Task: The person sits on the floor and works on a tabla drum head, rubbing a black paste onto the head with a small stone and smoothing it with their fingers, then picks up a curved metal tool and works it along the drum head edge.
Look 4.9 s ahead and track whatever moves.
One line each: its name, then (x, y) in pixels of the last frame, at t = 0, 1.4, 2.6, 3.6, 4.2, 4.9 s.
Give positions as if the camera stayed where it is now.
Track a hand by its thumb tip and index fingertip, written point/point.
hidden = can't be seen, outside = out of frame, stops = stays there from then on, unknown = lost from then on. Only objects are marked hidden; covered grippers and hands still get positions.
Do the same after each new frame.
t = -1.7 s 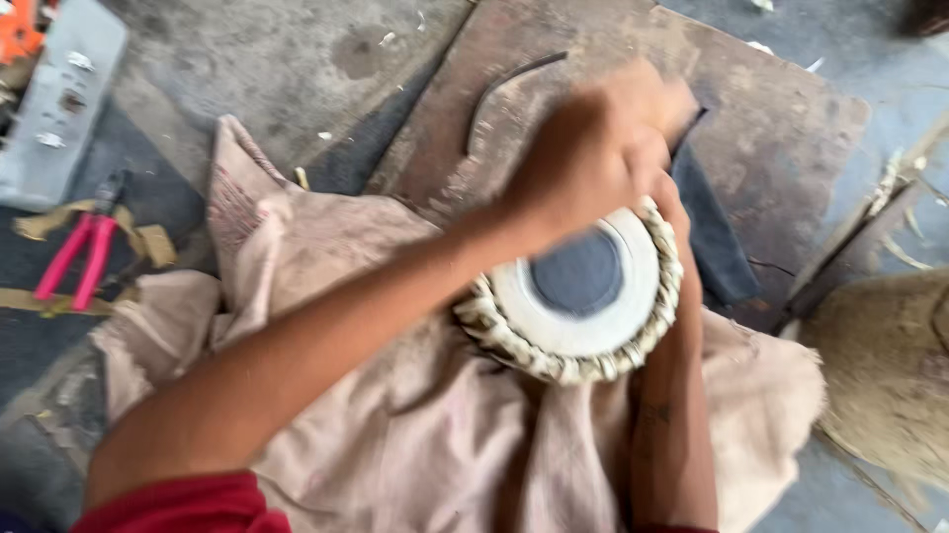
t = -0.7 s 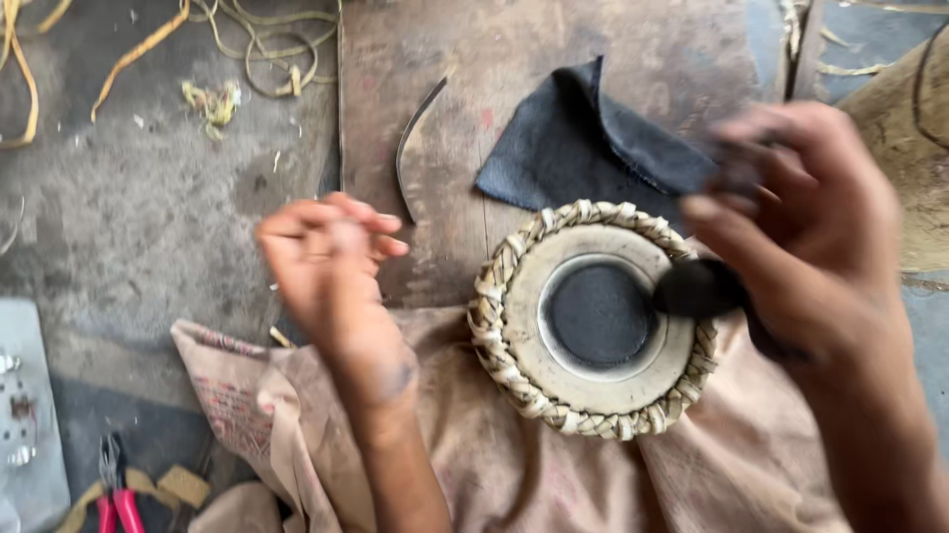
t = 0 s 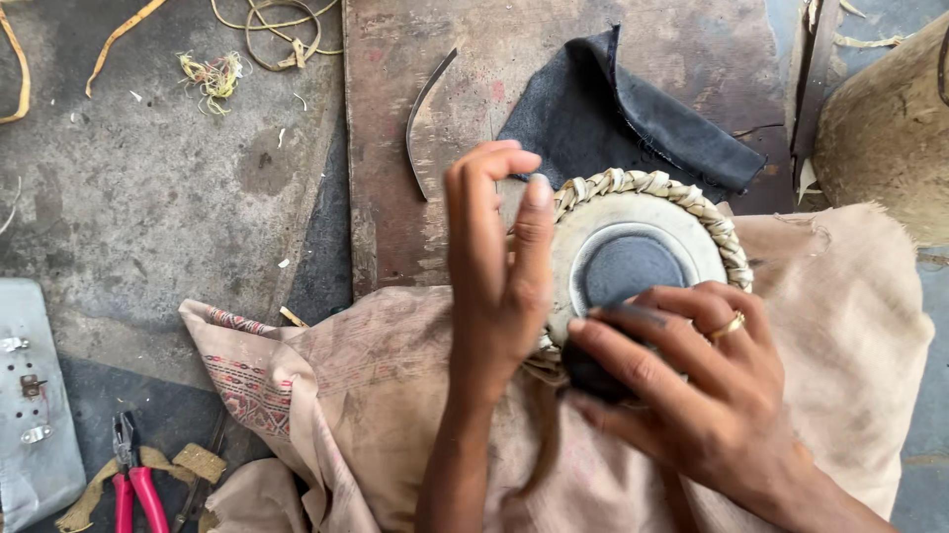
tabla drum with braided rim: (630, 281) (647, 280) (647, 280) (651, 268) (647, 267) (712, 230)
smooth black polishing stone: (596, 370) (794, 388) (753, 189) hidden hidden hidden
left hand: (528, 177)/(524, 169) (823, 459)/(796, 434) (734, 519)/(753, 482) (585, 227)/(593, 185) (557, 230)/(531, 202) (651, 168)/(641, 170)
right hand: (593, 386)/(614, 318) outside/(892, 284) outside/(830, 81) (683, 195)/(683, 169) (664, 244)/(672, 202) (876, 20)/(830, 57)

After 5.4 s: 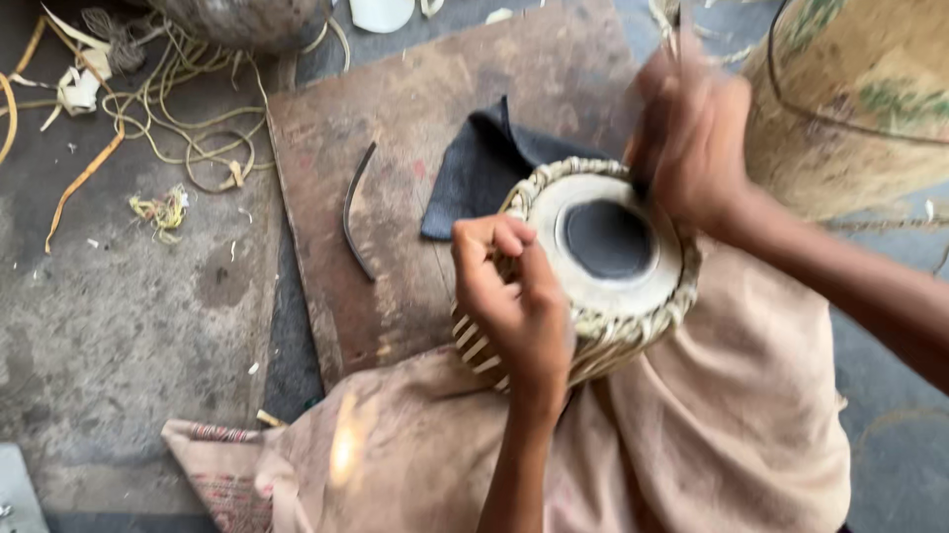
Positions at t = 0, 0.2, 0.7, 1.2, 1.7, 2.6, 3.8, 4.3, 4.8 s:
tabla drum with braided rim: (593, 259) (581, 264) (569, 260) (550, 255) (566, 251) (574, 264) (539, 327) stops
smooth black polishing stone: (642, 175) hidden hidden hidden hidden hidden (620, 212) stops
left hand: (531, 227)/(524, 234) (537, 232)/(538, 231) (500, 225)/(489, 208) (465, 224)/(471, 192) (495, 238)/(492, 220) (508, 269)/(495, 252) (555, 425)/(541, 360) (591, 439)/(558, 374) (640, 379)/(539, 319)
right hand: (663, 112)/(645, 137) (651, 137)/(630, 161) (548, 158)/(537, 137) (499, 188)/(504, 158) (589, 141)/(593, 137) (598, 242)/(607, 183) (707, 140)/(642, 161) (708, 135)/(647, 163) (711, 126)/(648, 159)

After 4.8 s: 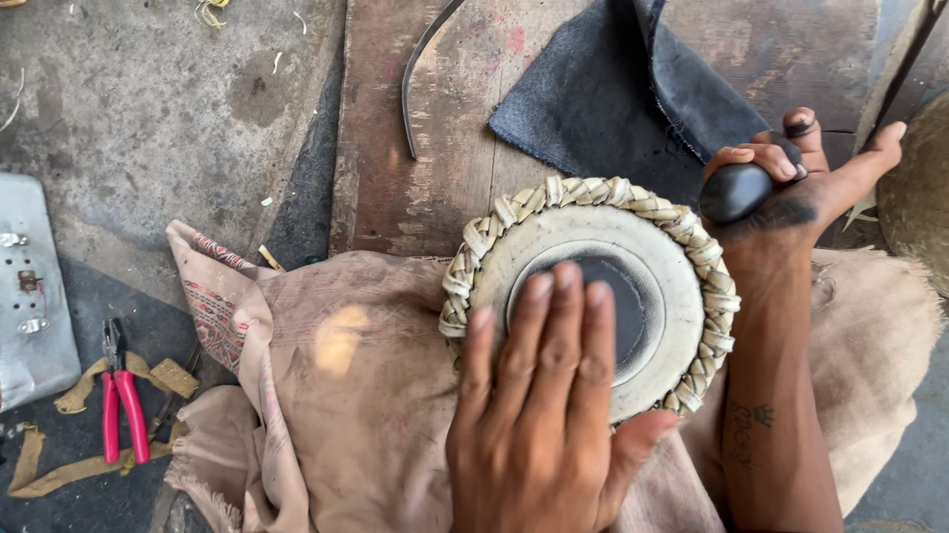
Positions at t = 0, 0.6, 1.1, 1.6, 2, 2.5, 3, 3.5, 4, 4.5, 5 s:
tabla drum with braided rim: (589, 308) (589, 315) (614, 317) (612, 307) (593, 320) (606, 306) (595, 305) (589, 312) (590, 316) (599, 306) (601, 314)
left hand: (677, 427)/(588, 299) (506, 226)/(527, 148) (515, 232)/(512, 187) (532, 187)/(538, 191) (542, 209)/(542, 204) (539, 198)/(542, 185) (533, 203)/(530, 188) (518, 194)/(514, 184) (512, 192)/(516, 193) (518, 207)/(519, 198) (511, 208)/(521, 201)
right hand: (933, 128)/(814, 139) (691, 170)/(627, 200) (494, 497)/(505, 415) (509, 355)/(530, 311) (498, 344)/(522, 306) (489, 436)/(514, 377) (470, 435)/(501, 372) (516, 285)/(550, 257) (518, 283)/(555, 255) (485, 426)/(520, 369) (468, 480)/(507, 412)

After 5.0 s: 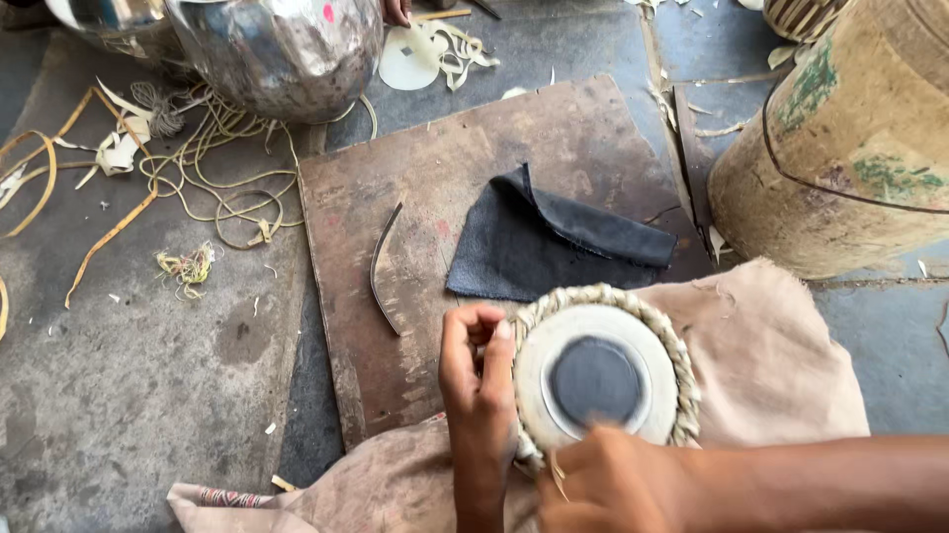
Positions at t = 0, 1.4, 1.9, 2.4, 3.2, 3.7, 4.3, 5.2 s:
tabla drum with braided rim: (599, 381) (593, 379) (596, 386) (598, 388) (602, 386) (596, 381) (580, 382) (587, 386)
smooth black polishing stone: hidden hidden hidden hidden hidden (651, 207) (610, 339) hidden
left hand: (500, 331)/(504, 324) (498, 334)/(507, 339) (498, 332)/(506, 335) (498, 331)/(504, 336) (493, 340)/(494, 339) (486, 331)/(484, 322) (658, 449)/(540, 367) (619, 300)/(593, 333)
right hand: outside/(572, 498) (560, 529)/(567, 468) (536, 451)/(556, 409) (539, 433)/(561, 394) outside/(583, 496) (747, 98)/(702, 168) (738, 240)/(633, 267) (599, 193)/(561, 208)

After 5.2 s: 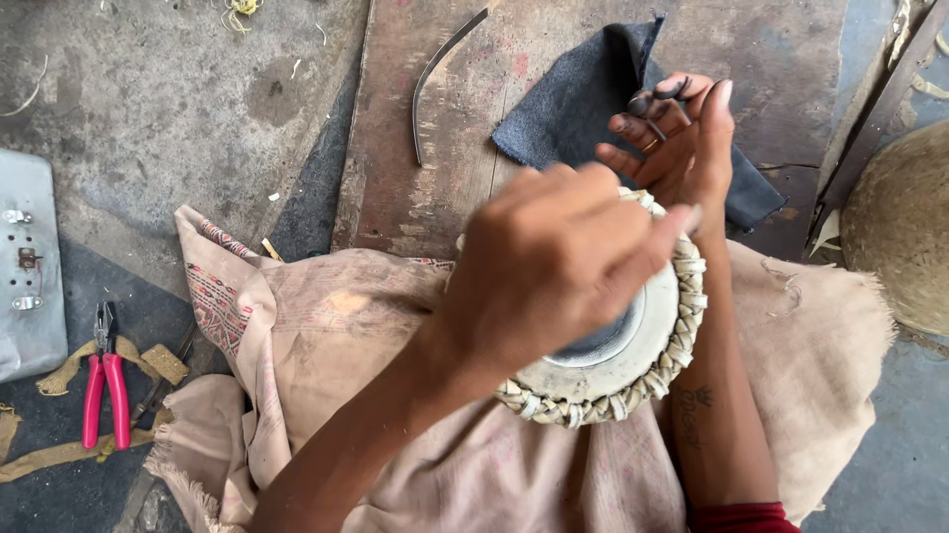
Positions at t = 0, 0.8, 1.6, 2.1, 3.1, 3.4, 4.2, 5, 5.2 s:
tabla drum with braided rim: (584, 306) (569, 293) (569, 301) stops
smooth black polishing stone: hidden hidden (428, 221) (386, 217) (385, 214) stops
left hand: (676, 232)/(619, 256) (832, 342)/(778, 327) (392, 131)/(393, 178) (321, 142)/(346, 185) (328, 141)/(351, 183) (329, 142)/(354, 183) (337, 140)/(359, 180) stops
right hand: (742, 88)/(680, 91) (650, 121)/(579, 148) (638, 419)/(621, 362) (641, 411)/(634, 357) (620, 377)/(621, 316) (628, 389)/(594, 368) (618, 389)/(585, 348) (619, 402)/(574, 338) (621, 409)/(568, 341)

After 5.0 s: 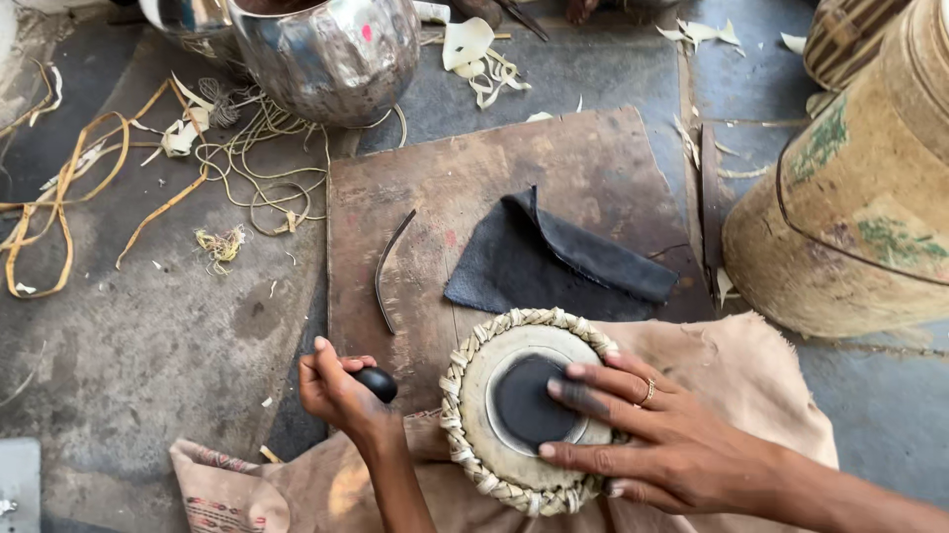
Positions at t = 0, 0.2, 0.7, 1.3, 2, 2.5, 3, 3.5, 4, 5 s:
tabla drum with braided rim: (534, 409) (534, 409) (534, 409) (534, 409) (527, 399) (523, 408) (527, 411) (536, 393) (538, 383) (534, 377)
smooth black polishing stone: (374, 385) (377, 384) (381, 394) (454, 438) hidden hidden hidden hidden hidden hidden
left hand: (317, 343)/(341, 370) (320, 340)/(343, 366) (326, 336)/(346, 371) (458, 365)/(455, 412) (649, 380)/(634, 369) (630, 349)/(614, 341) (612, 336)/(596, 332) (638, 293)/(621, 289) (605, 341)/(589, 339) (672, 378)/(654, 372)
right hand: (614, 485)/(556, 439) (621, 493)/(554, 445) (632, 473)/(576, 480) (644, 492)/(580, 406) (583, 294)/(520, 313) (558, 304)/(536, 324) (570, 286)/(544, 315) (574, 294)/(556, 312) (593, 272)/(563, 299) (594, 269)/(564, 297)

